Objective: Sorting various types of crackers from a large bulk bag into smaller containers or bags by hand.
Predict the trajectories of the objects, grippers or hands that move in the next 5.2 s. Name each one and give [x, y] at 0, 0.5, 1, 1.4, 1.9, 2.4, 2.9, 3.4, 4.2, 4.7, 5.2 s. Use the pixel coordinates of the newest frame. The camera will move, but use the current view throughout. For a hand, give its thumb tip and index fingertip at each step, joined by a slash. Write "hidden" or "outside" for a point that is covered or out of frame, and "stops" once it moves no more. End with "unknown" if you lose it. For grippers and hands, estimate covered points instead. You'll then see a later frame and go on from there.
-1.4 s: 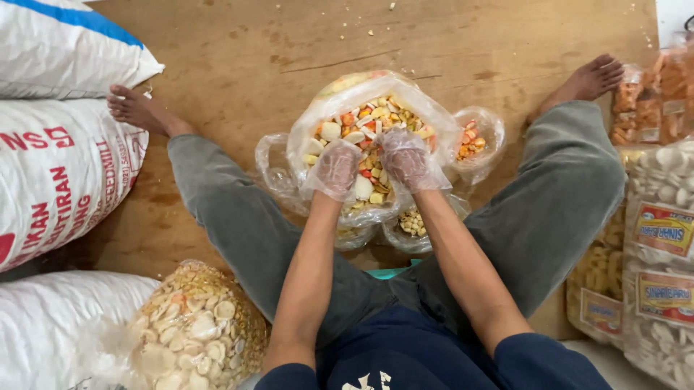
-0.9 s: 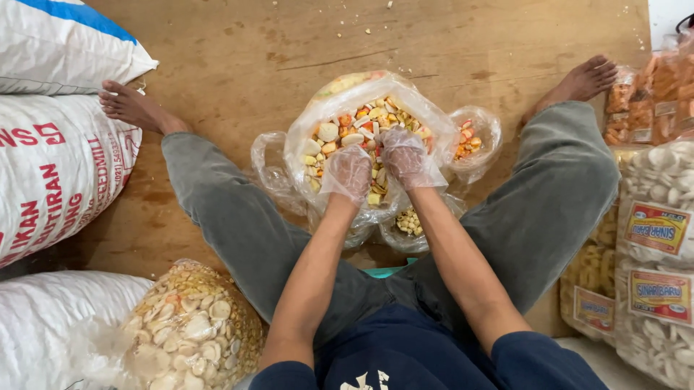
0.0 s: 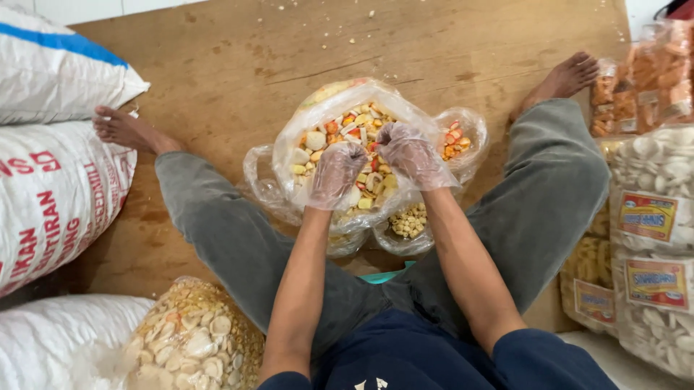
orange cracker piece: [375, 146] [460, 117] hidden hidden hidden hidden hidden hidden hidden hidden hidden
orange cracker piece: hidden hidden hidden hidden hidden hidden hidden [355, 155] [448, 126] hidden hidden
orange cracker piece: hidden hidden hidden hidden hidden hidden hidden [366, 155] [478, 110] hidden hidden
left hand: [365, 159]/[365, 163] [432, 135]/[426, 141] [468, 127]/[465, 130] [408, 152]/[404, 150] [337, 172]/[339, 169] [337, 163]/[335, 165] [338, 165]/[338, 165] [351, 160]/[350, 163] [439, 130]/[439, 133] [455, 122]/[461, 121] [383, 149]/[377, 156]
right hand: [386, 157]/[385, 154] [461, 144]/[460, 142] [489, 133]/[488, 130] [460, 130]/[457, 127] [370, 164]/[369, 157] [354, 184]/[359, 169] [349, 178]/[356, 164] [363, 162]/[365, 159] [480, 113]/[481, 109] [500, 105]/[504, 96] [421, 131]/[422, 125]

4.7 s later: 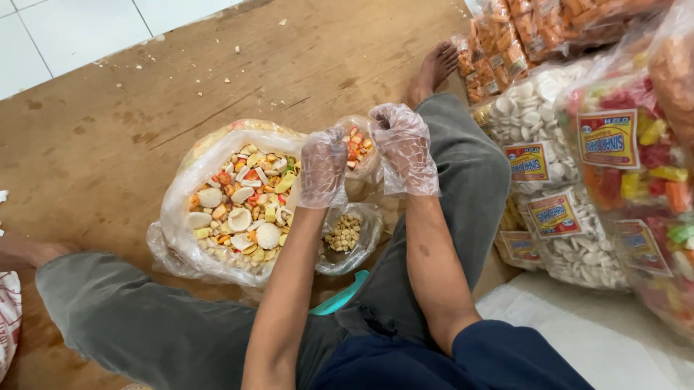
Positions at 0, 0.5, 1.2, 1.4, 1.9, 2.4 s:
left hand: [339, 147]/[344, 144] [271, 202]/[269, 210] [237, 222]/[241, 232] [228, 225]/[235, 229] [239, 228]/[238, 230] [274, 223]/[270, 224]
right hand: [371, 122]/[371, 113] [307, 169]/[306, 162] [284, 205]/[279, 201] [295, 202]/[292, 197] [281, 207]/[291, 204] [307, 190]/[300, 183]

